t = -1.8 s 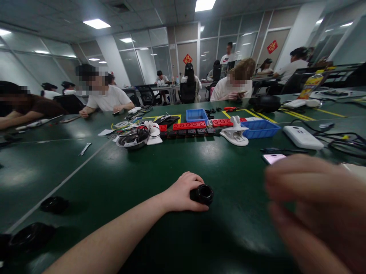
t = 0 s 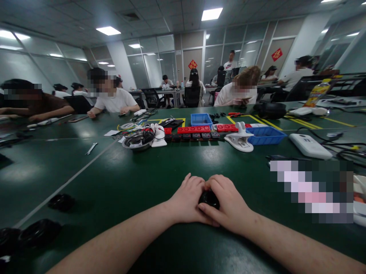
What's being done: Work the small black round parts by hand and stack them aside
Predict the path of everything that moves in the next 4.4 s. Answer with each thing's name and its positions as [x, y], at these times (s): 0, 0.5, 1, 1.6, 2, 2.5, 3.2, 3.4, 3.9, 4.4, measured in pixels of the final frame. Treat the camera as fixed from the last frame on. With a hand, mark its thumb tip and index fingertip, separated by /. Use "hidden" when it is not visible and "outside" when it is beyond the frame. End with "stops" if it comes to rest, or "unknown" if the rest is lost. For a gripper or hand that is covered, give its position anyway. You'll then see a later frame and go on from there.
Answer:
black round ring: [209, 199] [206, 201] [208, 198] [209, 196] [206, 204] [208, 204] [209, 196] [207, 198] [200, 204] [209, 199]
left hand: [216, 226]/[213, 188] [209, 214]/[209, 196] [208, 218]/[214, 195] [211, 213]/[210, 192] [208, 217]/[210, 199] [211, 222]/[215, 188] [212, 213]/[212, 191] [210, 214]/[211, 194] [207, 223]/[211, 205] [214, 222]/[214, 191]
right hand: [200, 204]/[205, 193] [208, 203]/[200, 198] [209, 218]/[199, 216] [202, 199]/[206, 192] [212, 209]/[203, 208] [204, 213]/[198, 198] [202, 198]/[205, 189] [203, 199]/[204, 195] [213, 223]/[209, 231] [199, 203]/[205, 194]

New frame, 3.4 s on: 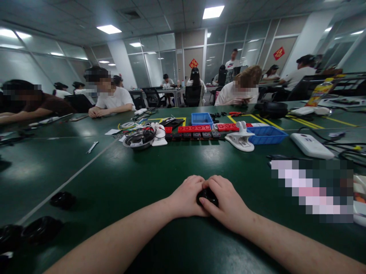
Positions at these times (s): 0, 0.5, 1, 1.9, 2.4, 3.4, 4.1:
black round ring: [208, 197] [200, 202] [209, 198] [201, 202] [209, 196] [201, 204] [207, 196]
left hand: [210, 212]/[211, 193] [207, 222]/[211, 203] [214, 221]/[214, 190] [208, 220]/[213, 196] [214, 221]/[213, 188] [211, 221]/[217, 199] [210, 205]/[209, 190]
right hand: [203, 198]/[204, 194] [213, 222]/[209, 229] [199, 202]/[205, 193] [214, 213]/[209, 224] [203, 198]/[206, 191] [215, 216]/[204, 221] [206, 195]/[199, 189]

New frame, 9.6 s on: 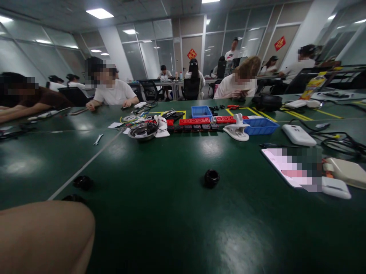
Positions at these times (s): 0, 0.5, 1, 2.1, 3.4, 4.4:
black round ring: [212, 178] [212, 178] [212, 178] [209, 190] [204, 183] [221, 168]

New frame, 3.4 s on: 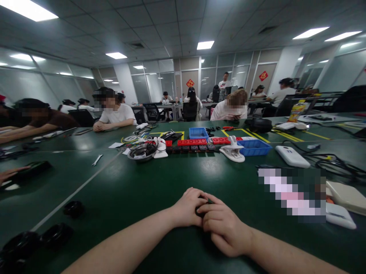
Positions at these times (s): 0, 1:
black round ring: [203, 209] [220, 191]
right hand: [213, 231]/[205, 236] [217, 203]/[217, 190]

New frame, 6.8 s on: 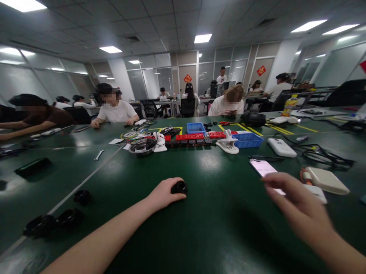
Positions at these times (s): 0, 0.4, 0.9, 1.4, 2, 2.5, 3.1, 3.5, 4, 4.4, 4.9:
black round ring: [180, 187] [192, 179] [191, 182] [188, 186] [194, 184] [189, 186] [193, 183] [193, 182] [188, 184] [194, 183] [194, 184]
left hand: [186, 196]/[185, 184] [193, 185]/[193, 176] [193, 191]/[193, 180] [194, 198]/[197, 180] [196, 193]/[195, 182] [193, 196]/[197, 184] [198, 194]/[193, 180] [194, 191]/[194, 180] [194, 198]/[195, 187] [199, 200]/[196, 177] [195, 195]/[195, 182]
right hand: [253, 187]/[248, 178] [189, 179]/[191, 172] [195, 183]/[185, 179] [194, 187]/[185, 185] [191, 186]/[190, 181] [194, 193]/[187, 198] [190, 182]/[191, 178] [193, 182]/[189, 177] [196, 190]/[187, 194] [188, 184]/[189, 176] [190, 185]/[191, 180]

